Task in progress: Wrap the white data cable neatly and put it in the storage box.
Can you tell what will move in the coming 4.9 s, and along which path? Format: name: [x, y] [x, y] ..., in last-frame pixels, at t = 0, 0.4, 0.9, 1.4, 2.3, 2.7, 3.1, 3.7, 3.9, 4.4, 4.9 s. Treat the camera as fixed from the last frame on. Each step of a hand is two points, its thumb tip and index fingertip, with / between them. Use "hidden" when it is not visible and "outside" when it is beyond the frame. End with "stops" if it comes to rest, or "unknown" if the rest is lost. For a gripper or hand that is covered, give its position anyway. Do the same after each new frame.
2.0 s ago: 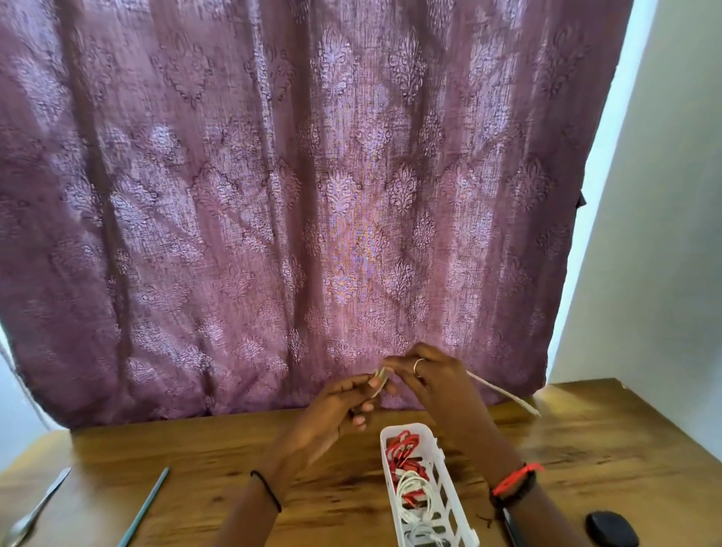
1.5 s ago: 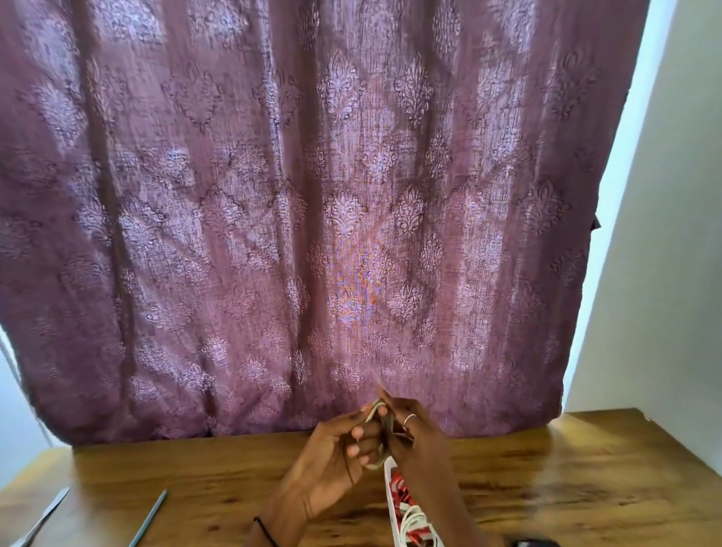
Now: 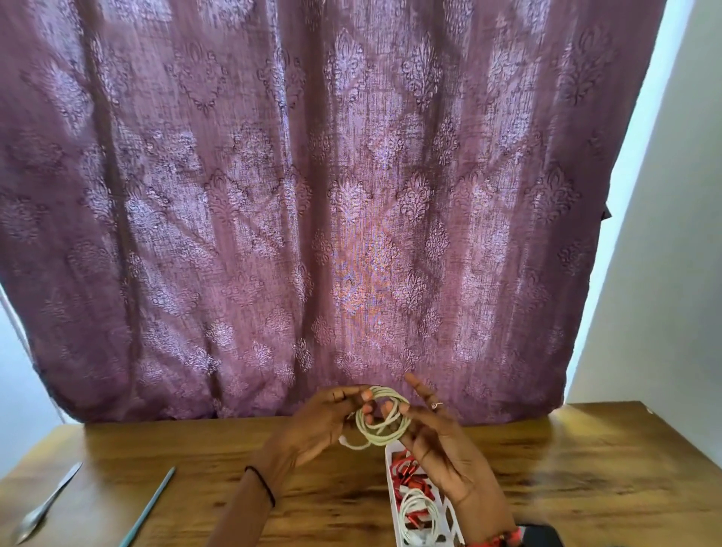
off-white data cable: [381, 416] [377, 417] [378, 415] [383, 417] [387, 402] [395, 414] [389, 419] [376, 409] [379, 409] [377, 401] [366, 405]
left hand: [372, 397]/[387, 398] [370, 392]/[382, 396] [373, 387]/[384, 390] [369, 396]/[376, 411] [374, 394]/[386, 387] [386, 408]/[399, 400] [382, 413]/[392, 408] [358, 404]/[360, 403] [358, 401]/[363, 394] [356, 398]/[360, 387] [345, 397]/[350, 381]
right hand: [397, 423]/[398, 378] [380, 411]/[382, 396] [398, 395]/[393, 394] [403, 402]/[405, 408] [415, 406]/[413, 410] [402, 408]/[403, 420] [391, 413]/[408, 383] [381, 413]/[395, 379] [385, 420]/[392, 376] [384, 415]/[399, 381] [380, 425]/[379, 427]

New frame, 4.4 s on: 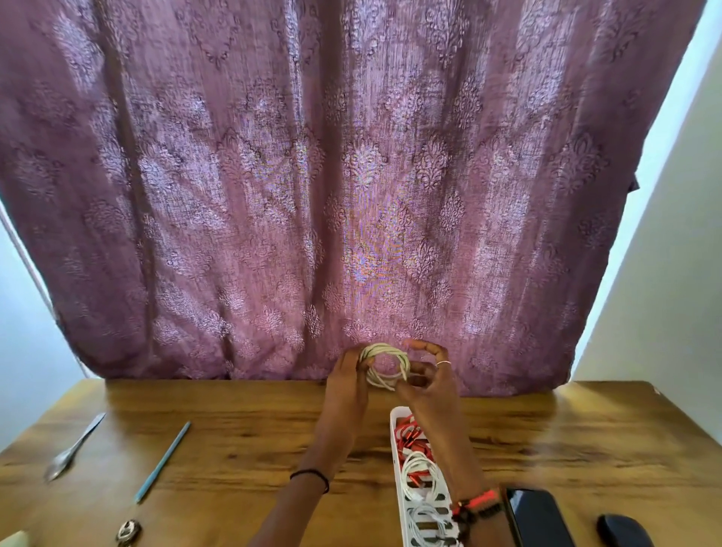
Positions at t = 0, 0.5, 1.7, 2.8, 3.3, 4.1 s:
off-white data cable: [385, 367] [374, 370] [397, 372] [391, 378] [371, 362] [394, 398]
left hand: [365, 362]/[369, 353] [353, 361]/[359, 346] [382, 375]/[388, 380] [371, 384]/[380, 374] [367, 379]/[370, 368] [380, 401]/[386, 401]
right hand: [391, 380]/[407, 348] [387, 389]/[386, 391] [401, 367]/[404, 364] [382, 398]/[389, 373] [382, 387]/[389, 377] [401, 399]/[404, 394]

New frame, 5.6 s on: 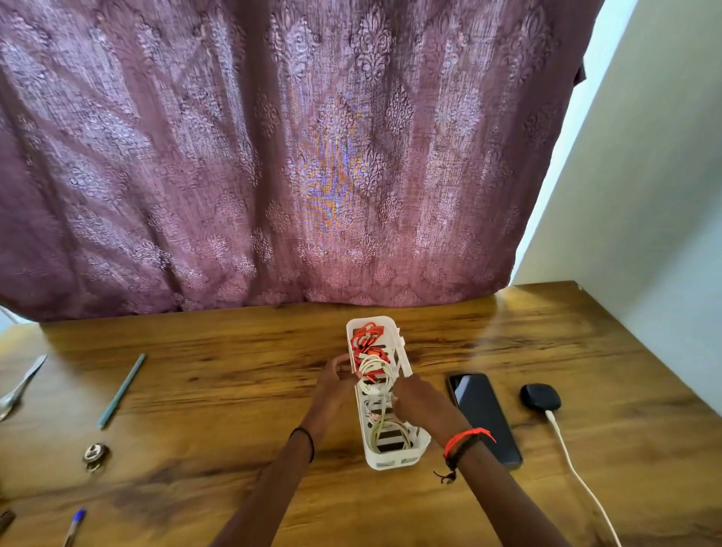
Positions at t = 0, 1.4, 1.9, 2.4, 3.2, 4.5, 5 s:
off-white data cable: [389, 434] [389, 434] [500, 492] outside [684, 436] [628, 337] [635, 331]
white plastic storage basket: [384, 390] [400, 415] [486, 437] [576, 460] [627, 390] [586, 318] [587, 312]
right hand: [401, 402]/[396, 395] [428, 394]/[422, 390] unknown

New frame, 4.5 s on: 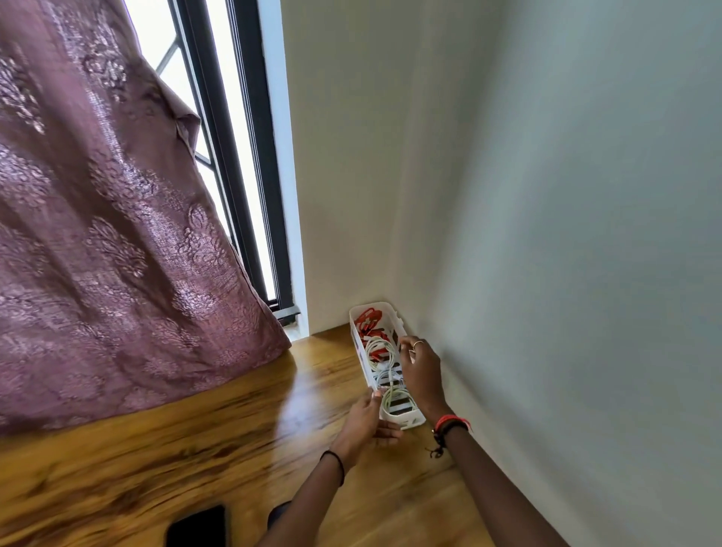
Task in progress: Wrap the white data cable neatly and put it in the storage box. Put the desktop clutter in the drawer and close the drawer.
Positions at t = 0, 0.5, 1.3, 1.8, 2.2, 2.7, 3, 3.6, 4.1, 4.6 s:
off-white data cable: [396, 400] [406, 388] [410, 397] [410, 397] hidden hidden hidden hidden hidden hidden
white plastic storage basket: [385, 361] [390, 350] [390, 339] stops
left hand: [381, 391]/[383, 390] [397, 381]/[387, 376] [297, 426]/[311, 429] outside outside unknown
right hand: [405, 346]/[401, 341] [415, 361]/[407, 359] [363, 437]/[351, 428] outside outside unknown

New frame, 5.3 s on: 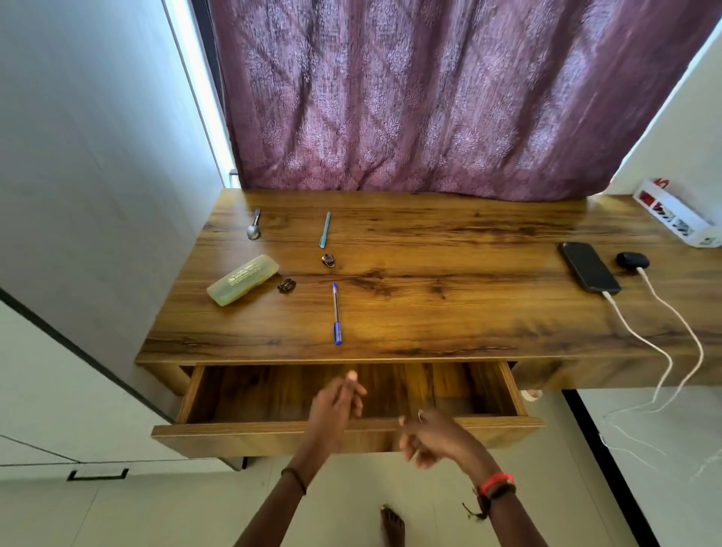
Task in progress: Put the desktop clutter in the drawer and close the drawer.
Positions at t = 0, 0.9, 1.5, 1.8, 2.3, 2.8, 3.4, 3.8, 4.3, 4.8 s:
wooden desk drawer: [347, 435] [345, 488] outside outside [284, 417] stops
blue ballpoint pen: [336, 315] [336, 315] [336, 315] [336, 315] [336, 315] [336, 315] [325, 348] [285, 423] [282, 418] [281, 418]
left hand: [352, 383]/[363, 396] [349, 418]/[344, 415] [349, 452]/[347, 453] [351, 462]/[349, 463] [326, 369]/[329, 377] [317, 303]/[317, 306] [297, 304]/[299, 302] [266, 318]/[269, 309] stops
right hand: [402, 419]/[405, 443] [394, 424]/[397, 426] [400, 460]/[400, 464] [400, 470]/[400, 470] [362, 383]/[374, 389] [337, 305]/[347, 311] [322, 346]/[326, 353] [284, 425]/[290, 421] [276, 418]/[288, 414] [291, 281]/[296, 281]

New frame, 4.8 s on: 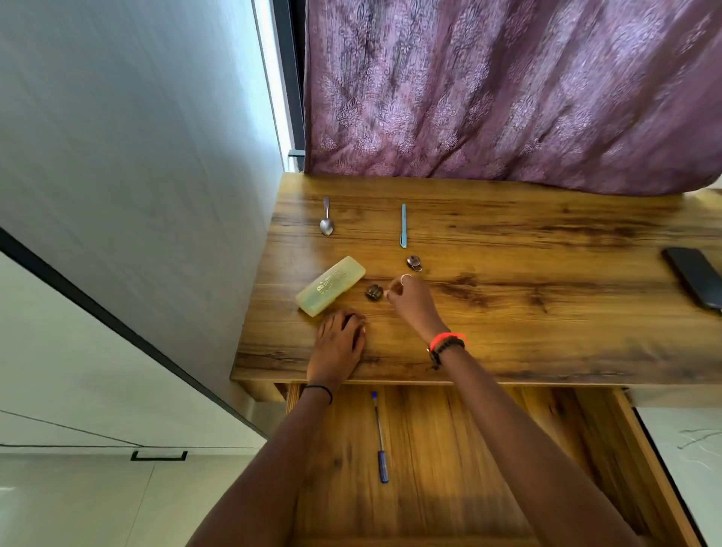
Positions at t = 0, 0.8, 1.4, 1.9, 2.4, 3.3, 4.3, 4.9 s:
dark brown hair clip: [375, 292] [402, 323] [406, 438] stops
pale yellow glasses case: [331, 285] [331, 285] [331, 285] [331, 285] [327, 287] [446, 446] [455, 434] [455, 434]
left hand: [361, 332]/[361, 320] [362, 331]/[361, 320] [360, 330]/[361, 321] [360, 330]/[361, 319] [360, 329]/[361, 321] [360, 331]/[361, 322] [356, 318]/[356, 308] [358, 313]/[357, 304]
right hand: [387, 292]/[390, 291] [410, 323]/[411, 322] [412, 435]/[415, 434] [391, 319]/[399, 319] [351, 271]/[326, 264] [432, 472]/[456, 440] [464, 369]/[477, 367] [435, 274]/[416, 252]

